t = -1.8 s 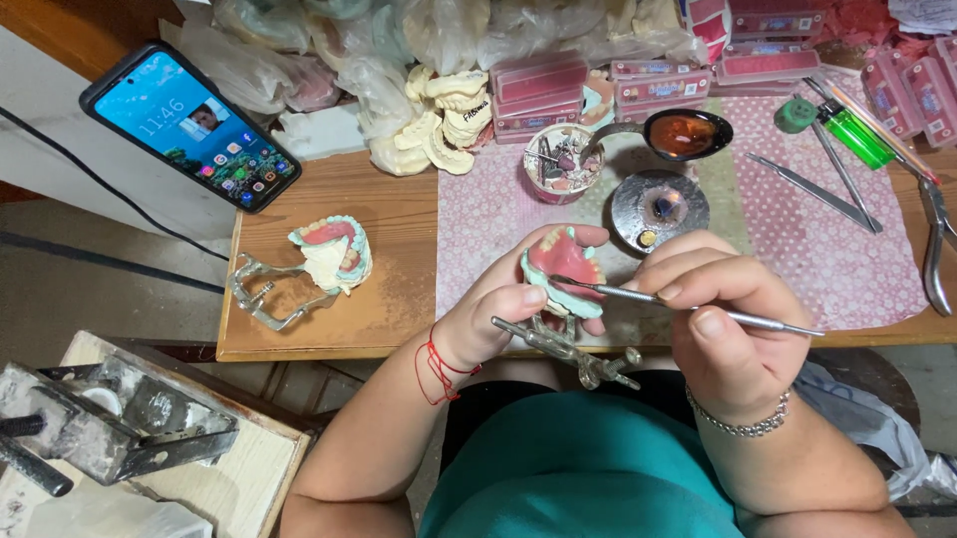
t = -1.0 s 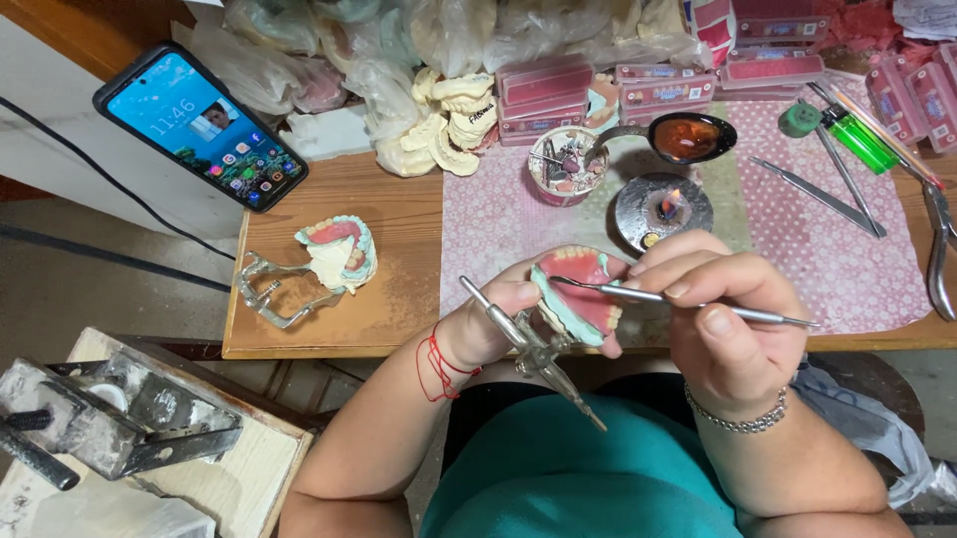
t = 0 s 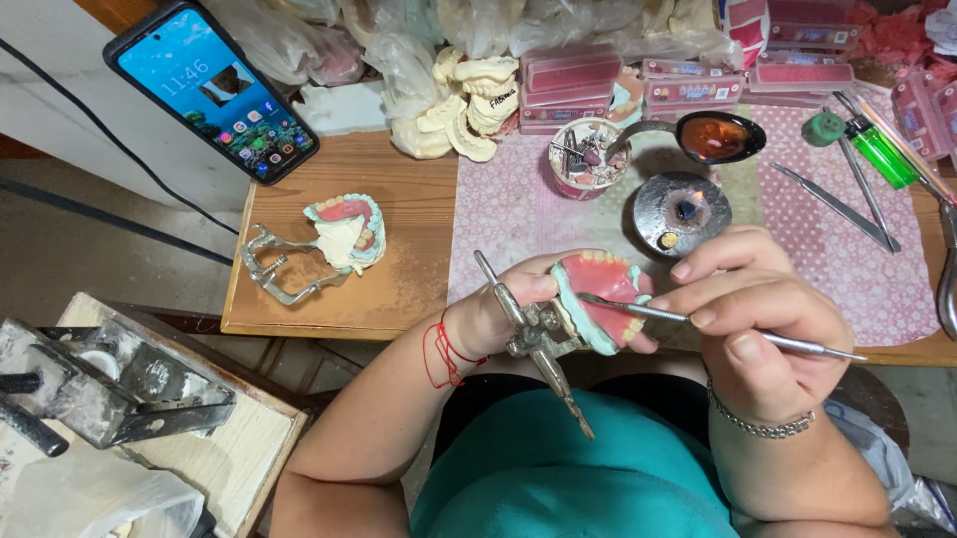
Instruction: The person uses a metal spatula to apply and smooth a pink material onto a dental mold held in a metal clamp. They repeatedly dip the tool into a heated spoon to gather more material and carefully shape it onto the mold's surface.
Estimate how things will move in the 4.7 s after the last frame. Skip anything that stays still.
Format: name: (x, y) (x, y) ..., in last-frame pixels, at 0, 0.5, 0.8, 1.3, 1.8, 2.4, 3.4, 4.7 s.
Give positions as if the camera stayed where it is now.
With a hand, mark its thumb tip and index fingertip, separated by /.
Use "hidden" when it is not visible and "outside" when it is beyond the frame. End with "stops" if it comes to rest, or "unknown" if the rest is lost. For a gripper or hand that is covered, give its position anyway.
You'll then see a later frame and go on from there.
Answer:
pink full denture mold on metal clamp: (583, 308) (582, 308) (584, 312) (584, 322) (587, 350) (623, 286) (592, 267) (591, 277)
double-ended metal wax spatula: (718, 327) (717, 317) (722, 317) (741, 270) (644, 288) (716, 243) (835, 237) (721, 319)
left hand: (556, 291)/(643, 283) (558, 292)/(639, 279) (561, 294)/(640, 283) (560, 305)/(636, 294) (567, 312)/(612, 319) (570, 291)/(607, 243) (559, 247)/(585, 207) (565, 260)/(587, 233)
right hand: (737, 338)/(706, 326) (741, 324)/(704, 314) (744, 322)/(708, 316) (768, 320)/(729, 284) (604, 387)/(649, 314) (615, 362)/(708, 268) (847, 225)/(816, 221) (725, 331)/(700, 308)

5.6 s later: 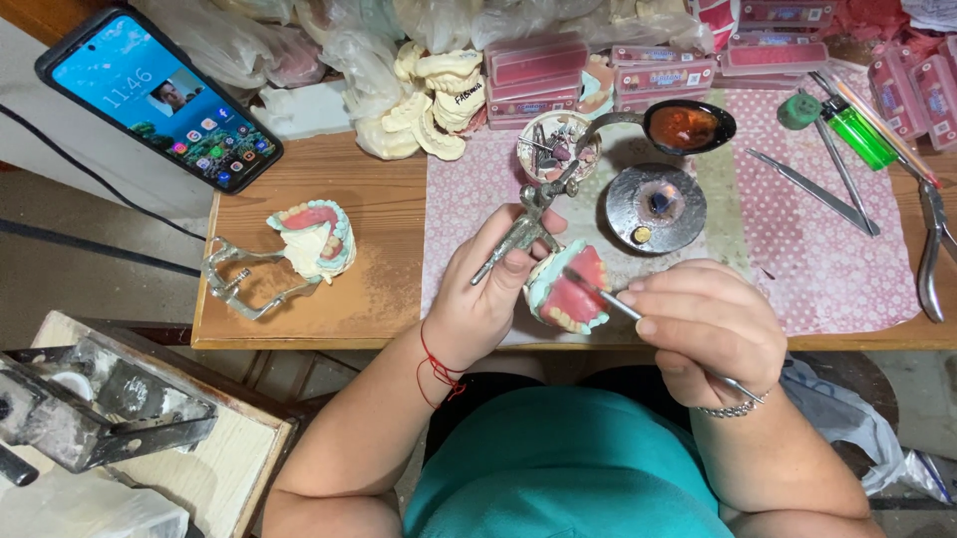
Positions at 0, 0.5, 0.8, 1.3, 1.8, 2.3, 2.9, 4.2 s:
double-ended metal wax spatula: (665, 335) (657, 345) (655, 349) (655, 348) (657, 346) (670, 332) (674, 326) (652, 355)
right hand: (670, 355)/(642, 329) (659, 368)/(635, 336) (657, 380)/(631, 342) (650, 385)/(620, 342) (658, 380)/(621, 342) (681, 357)/(646, 327) (683, 356)/(648, 325) (650, 396)/(619, 348)

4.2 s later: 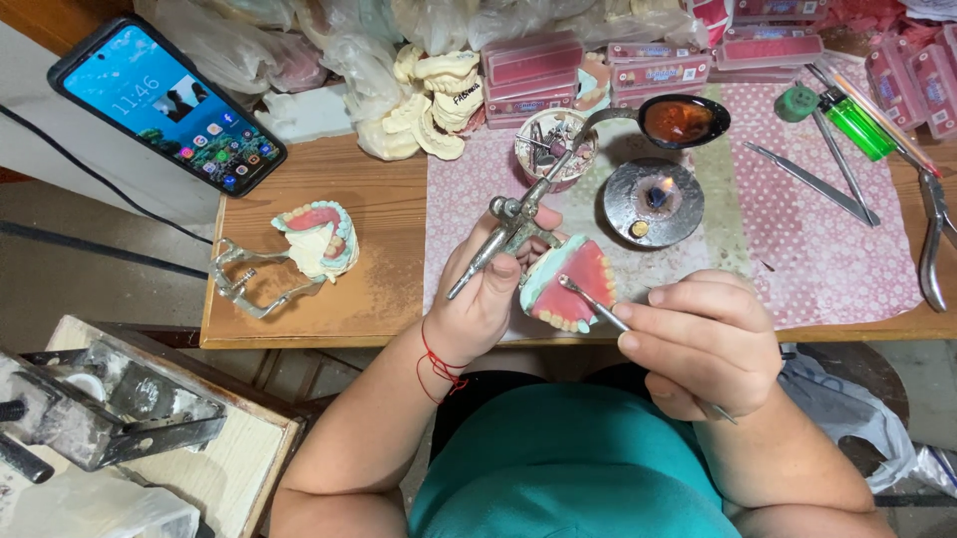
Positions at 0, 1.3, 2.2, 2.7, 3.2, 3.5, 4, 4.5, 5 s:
pink full denture mold on metal clamp: (552, 275) (525, 244) (519, 217) (533, 255) (519, 264) (480, 269) stops
double-ended metal wax spatula: (649, 348) (878, 205) (762, 223) (746, 229) stops
flat metal carving tool: (842, 164) (842, 164) (842, 164) (842, 164) (842, 164) (842, 164) (842, 164) (945, 161) (715, 354)
left hand: (503, 258)/(544, 215) (465, 219)/(524, 193) (476, 214)/(499, 200) (517, 271)/(484, 203) (468, 294)/(449, 229) (424, 314)/(402, 250) (387, 327)/(368, 274) (397, 307)/(381, 254) (482, 336)/(440, 278)
right hand: (649, 389)/(619, 343) (860, 236)/(835, 183) (776, 226)/(777, 205) (804, 220)/(801, 210) unknown

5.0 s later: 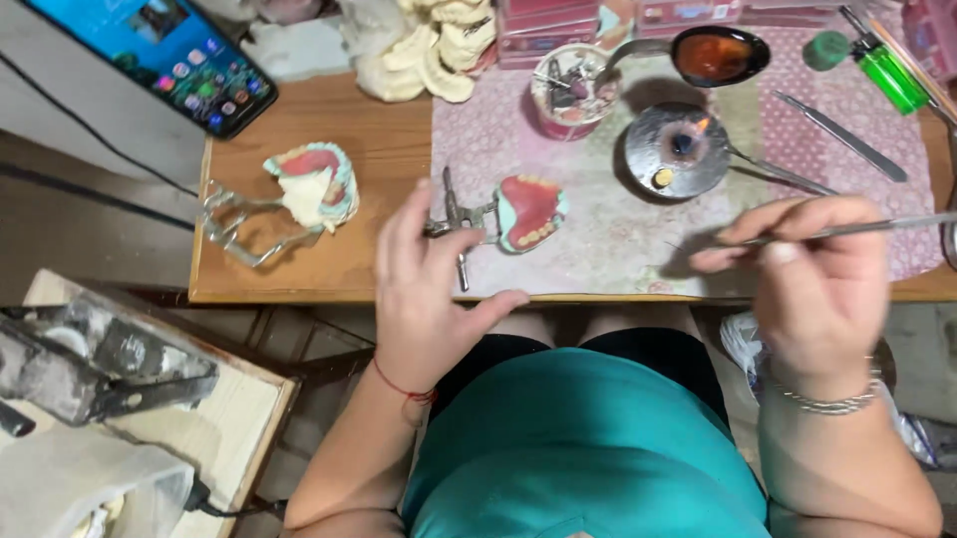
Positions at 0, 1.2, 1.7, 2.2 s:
pink full denture mold on metal clamp: (513, 217) (513, 217) (513, 217) (489, 221)
flat metal carving tool: (837, 232) (595, 464) (653, 335) (449, 202)
left hand: (520, 286)/(473, 232) (478, 270)/(470, 237) (539, 273)/(507, 236) (521, 262)/(502, 244)
right hand: (773, 240)/(796, 228) (530, 420)/(533, 407) (597, 243)/(591, 229) (516, 205)/(525, 186)

